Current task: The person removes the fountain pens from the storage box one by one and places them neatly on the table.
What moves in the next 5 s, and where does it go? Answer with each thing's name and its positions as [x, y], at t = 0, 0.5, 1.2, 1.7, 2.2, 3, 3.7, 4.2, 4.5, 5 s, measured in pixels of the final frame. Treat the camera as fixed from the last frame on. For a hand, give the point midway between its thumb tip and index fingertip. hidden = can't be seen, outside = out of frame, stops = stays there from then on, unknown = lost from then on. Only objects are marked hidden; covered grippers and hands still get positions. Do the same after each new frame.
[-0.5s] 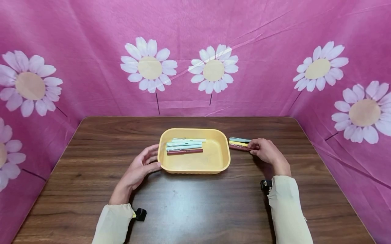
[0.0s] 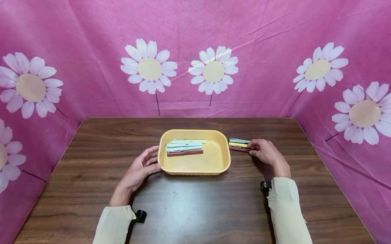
dark red fountain pen: [186, 152] [186, 152] [186, 152] [186, 152] [186, 152] [185, 154] [186, 156] [185, 150] [188, 147] [201, 143]
right hand: [254, 151] [248, 142] [223, 137] [211, 140] [199, 148] [191, 156] [194, 160] [194, 153] [199, 150] [213, 147]

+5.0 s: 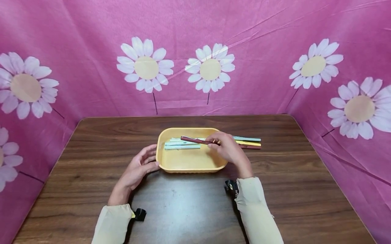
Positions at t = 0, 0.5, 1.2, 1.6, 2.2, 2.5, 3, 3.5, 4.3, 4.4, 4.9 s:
dark red fountain pen: [199, 141] [214, 139] [233, 138] [239, 139] [244, 141] [244, 144] [244, 149] stops
right hand: [210, 145] [226, 143] [244, 142] [251, 143] [255, 145] [257, 148] [257, 153] [257, 154] [257, 152] [256, 151] [253, 142]

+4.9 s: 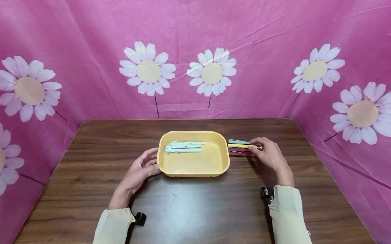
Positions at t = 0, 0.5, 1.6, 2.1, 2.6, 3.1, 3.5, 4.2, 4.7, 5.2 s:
light blue fountain pen: [184, 150] [184, 150] [184, 150] [184, 150] [184, 150] [184, 152] [184, 154] [184, 150] [188, 146] [198, 141]
right hand: [255, 146] [238, 136] [200, 144] [192, 147] [192, 150] [193, 156] [196, 158] [195, 152] [202, 149] [213, 143]

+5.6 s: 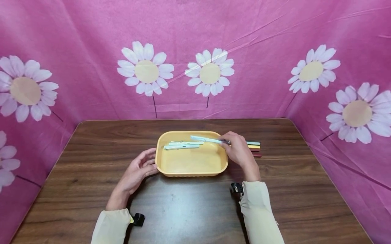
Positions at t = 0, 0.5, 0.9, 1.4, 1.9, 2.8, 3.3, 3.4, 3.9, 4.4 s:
light blue fountain pen: [209, 140] [217, 141] [225, 142] [231, 143] [237, 146] [245, 156] stops
right hand: [223, 142] [231, 144] [239, 145] [245, 146] [252, 148] [258, 159] stops

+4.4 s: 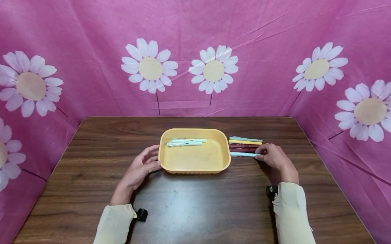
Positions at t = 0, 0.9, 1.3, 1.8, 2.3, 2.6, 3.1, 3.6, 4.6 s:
right hand: [262, 157] [254, 142] [241, 137] [217, 139] [200, 144] [198, 145] [194, 145] [193, 144] [195, 153]

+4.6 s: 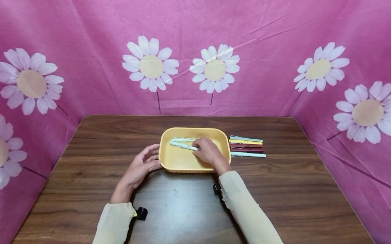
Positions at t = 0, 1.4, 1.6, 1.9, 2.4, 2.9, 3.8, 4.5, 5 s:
pale mint fountain pen: [188, 146] [186, 144] [187, 144] [190, 143] [197, 139] [210, 138] [233, 139] [242, 143] [245, 146]
right hand: [196, 152] [196, 146] [197, 147] [201, 146] [209, 142] [221, 140] [244, 142] [254, 146] [257, 149]

